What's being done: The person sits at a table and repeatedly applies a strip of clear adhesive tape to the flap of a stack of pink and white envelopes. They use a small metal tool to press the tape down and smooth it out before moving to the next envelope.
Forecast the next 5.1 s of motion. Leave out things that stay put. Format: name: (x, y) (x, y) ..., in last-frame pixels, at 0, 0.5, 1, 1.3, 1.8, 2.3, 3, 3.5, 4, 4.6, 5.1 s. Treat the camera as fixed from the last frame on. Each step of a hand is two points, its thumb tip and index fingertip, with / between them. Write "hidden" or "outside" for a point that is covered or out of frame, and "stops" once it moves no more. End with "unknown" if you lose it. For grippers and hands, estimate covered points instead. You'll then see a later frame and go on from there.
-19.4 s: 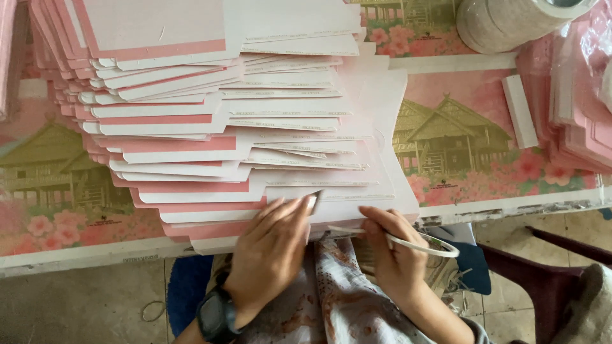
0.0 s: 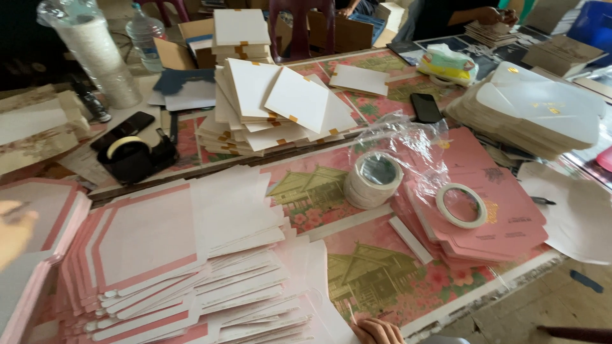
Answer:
thin white tape roll: hidden hidden hidden hidden hidden (429, 343) outside outside outside outside outside
small metal blade: (17, 212) hidden hidden hidden hidden outside outside outside outside outside (306, 332)
left hand: (34, 208)/(21, 199) (182, 259)/(169, 265) (220, 299)/(211, 308) (239, 314)/(236, 308) (275, 335)/(280, 319) outside outside outside outside outside outside/(304, 332)
right hand: (355, 325)/(350, 324) (358, 326)/(358, 326) (353, 324)/(349, 322) (357, 325)/(352, 325) (355, 330)/(350, 323) (388, 328)/(392, 318) outside outside outside/(366, 342) (370, 338)/(369, 333) outside/(355, 331)

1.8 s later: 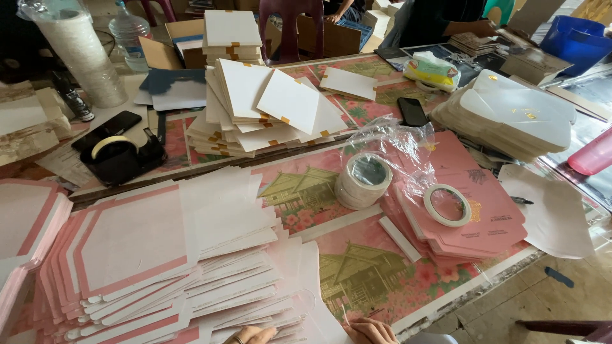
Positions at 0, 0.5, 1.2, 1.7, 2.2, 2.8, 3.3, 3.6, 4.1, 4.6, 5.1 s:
thin white tape roll: hidden (419, 340) outside outside outside outside outside outside outside outside outside
small metal blade: hidden outside outside outside outside outside (300, 333) outside outside outside outside
left hand: (267, 338)/(272, 321) outside outside outside outside outside outside/(297, 334) outside outside outside outside
right hand: (346, 330)/(342, 323) (379, 327)/(383, 317) outside outside outside/(358, 341) (362, 337)/(361, 332) outside/(348, 330) outside/(341, 328) outside outside/(335, 340) (352, 338)/(351, 336)

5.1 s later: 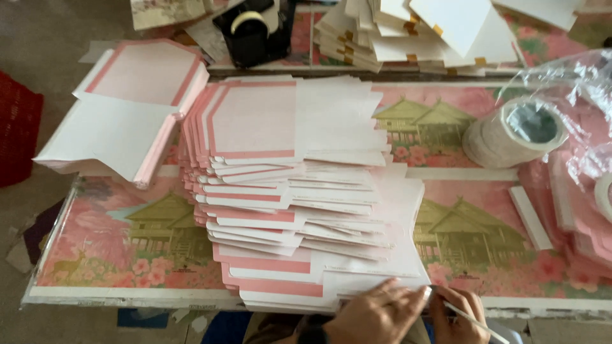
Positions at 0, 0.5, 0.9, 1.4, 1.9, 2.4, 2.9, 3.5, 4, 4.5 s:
thin white tape roll: (475, 322) (477, 314) outside (412, 306) (480, 324) (464, 318) outside (467, 327) (479, 327) (487, 333)
small metal blade: (427, 291) (377, 254) (422, 284) (335, 295) (372, 289) (386, 260) (419, 291) (340, 285) (441, 290) (394, 280)
pink and white envelope: (323, 289) (310, 274) (315, 284) (313, 277) stops
pink and white envelope: hidden hidden (325, 303) (316, 293) (314, 299) (322, 287) (324, 292) (315, 284) (315, 284) hidden
left hand: (412, 319)/(424, 291) (352, 262)/(376, 246) (414, 323)/(423, 280) (318, 313)/(329, 291) (361, 311)/(368, 285) (356, 274)/(378, 256) (406, 308)/(417, 286) (330, 299)/(339, 283) (416, 308)/(439, 285) (384, 302)/(392, 276)
right hand: (436, 291)/(436, 289) (450, 296)/(433, 265) (432, 314)/(434, 311) (369, 287)/(365, 272) (438, 291)/(441, 285) (427, 288)/(424, 275) (427, 338)/(421, 331) (431, 290)/(432, 280) (434, 296)/(431, 295) (446, 302)/(442, 285)

